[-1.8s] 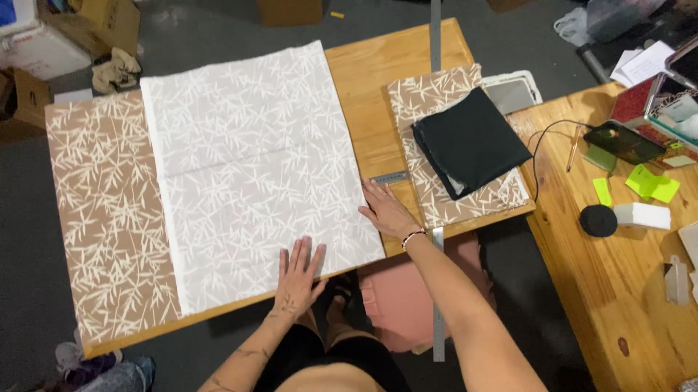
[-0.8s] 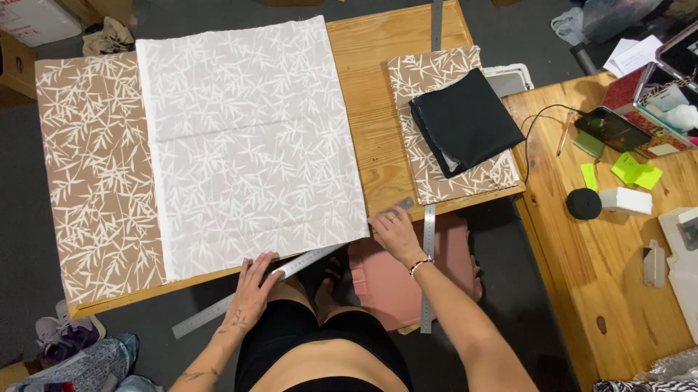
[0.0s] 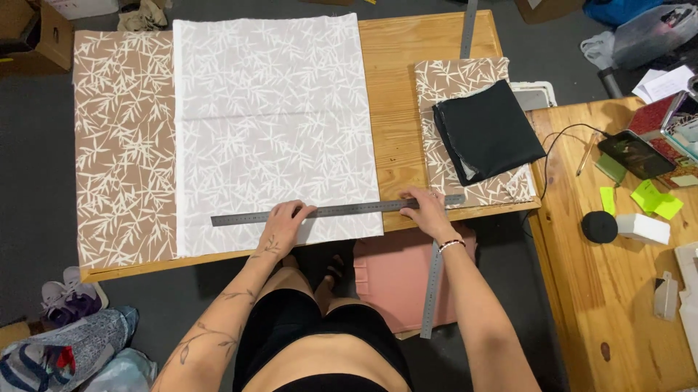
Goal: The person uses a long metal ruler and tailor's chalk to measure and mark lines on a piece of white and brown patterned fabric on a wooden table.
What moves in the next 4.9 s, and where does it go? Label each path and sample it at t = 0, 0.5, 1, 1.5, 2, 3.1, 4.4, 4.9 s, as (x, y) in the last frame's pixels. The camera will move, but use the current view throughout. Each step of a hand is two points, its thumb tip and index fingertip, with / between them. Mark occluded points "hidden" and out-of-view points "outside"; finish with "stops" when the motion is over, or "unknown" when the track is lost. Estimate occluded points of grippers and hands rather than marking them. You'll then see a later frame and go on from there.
long metal ruler: (338, 210) (321, 210) (322, 209) (315, 209) stops
left hand: (293, 221)/(314, 208) (245, 232)/(219, 218) (243, 230)/(213, 221) (240, 229)/(208, 221) (239, 227)/(208, 221) (238, 230)/(204, 220) (243, 255)/(250, 231) (213, 264)/(221, 229)
right hand: (400, 213)/(400, 194) (382, 211)/(380, 200) (405, 208)/(408, 194) (404, 207)/(404, 197) (404, 206)/(403, 196) (408, 207)/(409, 199) (291, 245)/(285, 235) (302, 249)/(292, 238)

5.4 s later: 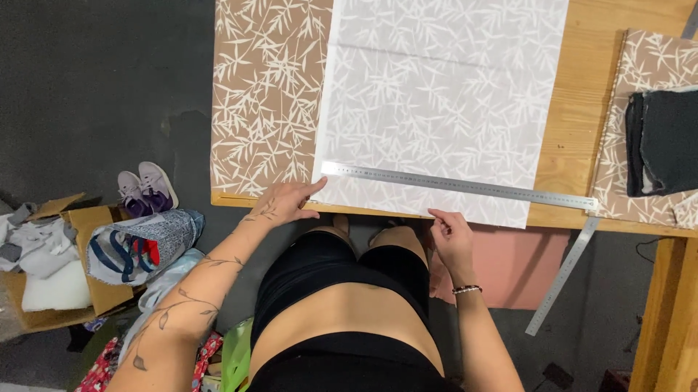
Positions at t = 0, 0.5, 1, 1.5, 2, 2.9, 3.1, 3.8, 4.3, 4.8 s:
left hand: (317, 216)/(327, 181) (306, 213)/(314, 198) (319, 202)/(314, 199) (428, 227)/(449, 189) (433, 237)/(470, 206) (398, 192)/(390, 151) (440, 196)/(447, 162) (484, 156)/(501, 124) (422, 75)/(421, 34) (408, 58)/(402, 21)
right hand: (437, 226)/(430, 212) (436, 228)/(431, 210) (483, 229)/(495, 221) (516, 220)/(519, 226) (476, 210)/(487, 189) (465, 199)/(488, 186) (466, 179)/(494, 164) (509, 84)/(527, 58) (520, 60)/(540, 35) (406, 100)/(402, 71)

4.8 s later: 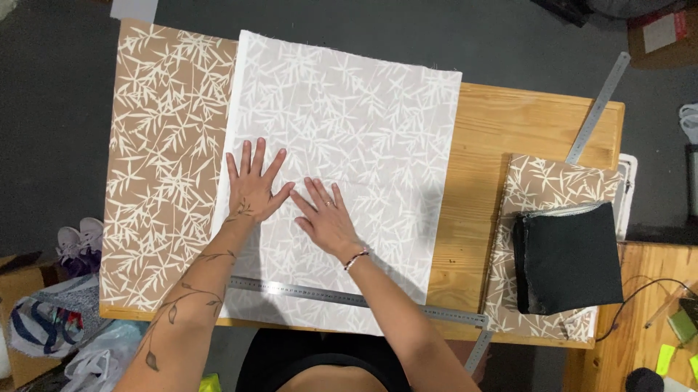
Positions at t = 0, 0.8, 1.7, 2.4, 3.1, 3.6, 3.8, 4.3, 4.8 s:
left hand: (293, 184)/(286, 150) (285, 172)/(254, 139) (213, 272)/(212, 265) (215, 274)/(213, 266) (208, 271)/(206, 267) (210, 273)/(208, 268) (210, 272)/(209, 268) (211, 273)/(209, 269) (216, 272)/(214, 265)
right hand: (295, 220)/(290, 192) (410, 171)/(443, 152) (439, 312)/(458, 320) (436, 313)/(453, 319) (442, 316)/(459, 303) stops

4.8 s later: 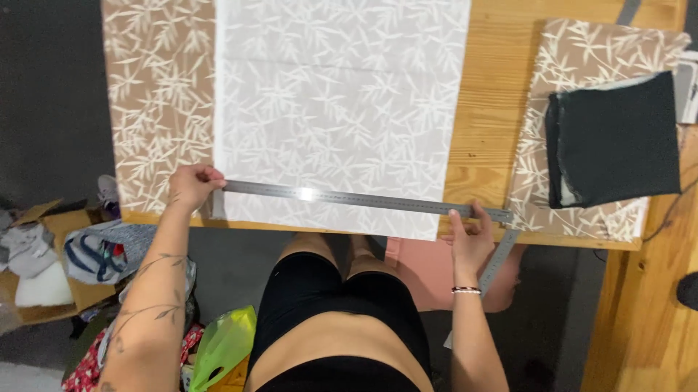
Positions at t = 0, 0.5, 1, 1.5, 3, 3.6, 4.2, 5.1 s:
long metal ruler: (365, 200) (361, 200) (355, 200) (360, 201) (382, 29) (380, 28) (379, 33) (372, 34)
left hand: (225, 184)/(222, 176) (227, 181)/(226, 175) (227, 184)/(225, 171) (238, 191)/(235, 182) (252, 33)/(247, 27) (274, 53)/(253, 24) (275, 56)/(256, 29) (271, 53)/(253, 25)
right hand: (455, 211)/(477, 203) (453, 211)/(474, 202) (451, 209)/(469, 203) (445, 215)/(451, 203) (473, 51)/(475, 38) (469, 48)/(470, 37) (469, 51)/(471, 39) (469, 62)/(475, 43)

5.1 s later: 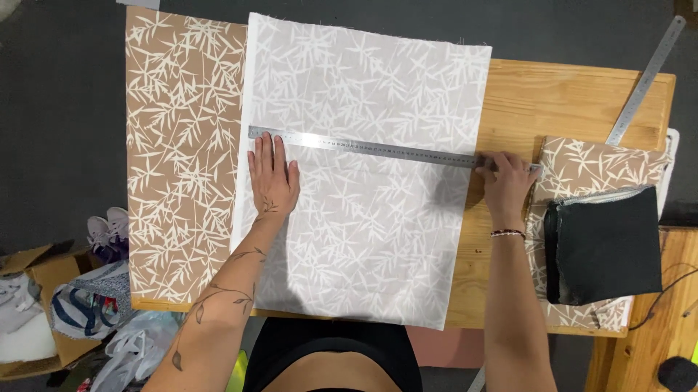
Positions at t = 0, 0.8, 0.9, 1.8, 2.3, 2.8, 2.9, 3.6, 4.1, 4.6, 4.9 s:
long metal ruler: (393, 151) (420, 237) (423, 248) (437, 245) (438, 238) (445, 255) (442, 249) (408, 110) (402, 106) (399, 100) (400, 100)
left hand: (295, 160)/(279, 137) (346, 217)/(349, 190) (357, 241)/(363, 216) (339, 288)/(349, 265) (338, 287)/(349, 264) (337, 278)/(342, 259) (333, 260)/(339, 246) (300, 112)/(287, 91) (310, 102)/(285, 80) stops
right hand: (478, 168)/(484, 153) (427, 348)/(430, 341) (420, 352)/(423, 345) (425, 340)/(432, 333) (424, 329)/(434, 326) (440, 344)/(431, 343) (451, 336)/(441, 338) (487, 129)/(491, 132) (478, 104)/(485, 108) (492, 114)/(499, 104) (497, 115)/(498, 105)

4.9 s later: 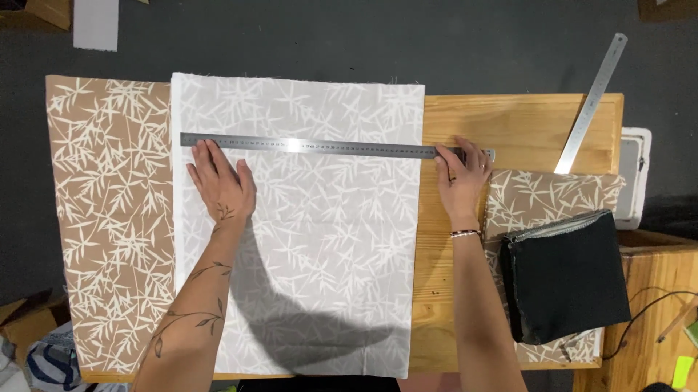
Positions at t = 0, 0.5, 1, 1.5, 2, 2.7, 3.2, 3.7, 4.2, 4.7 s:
left hand: (242, 161)/(211, 140) (243, 161)/(211, 141) (243, 161)/(211, 141) (243, 160)/(211, 141) (237, 163)/(206, 142) (251, 248)/(227, 220) (211, 349)/(201, 309) outside/(185, 339) (234, 387)/(243, 368) (233, 369)/(239, 361)
right hand: (436, 156)/(436, 147) (439, 154)/(437, 142) (439, 154)/(437, 145) (439, 153)/(437, 145) (434, 158)/(435, 144) (366, 248)/(389, 221) (364, 306)/(385, 284) (345, 367)/(371, 347) (341, 384)/(370, 362) (252, 376)/(254, 368)

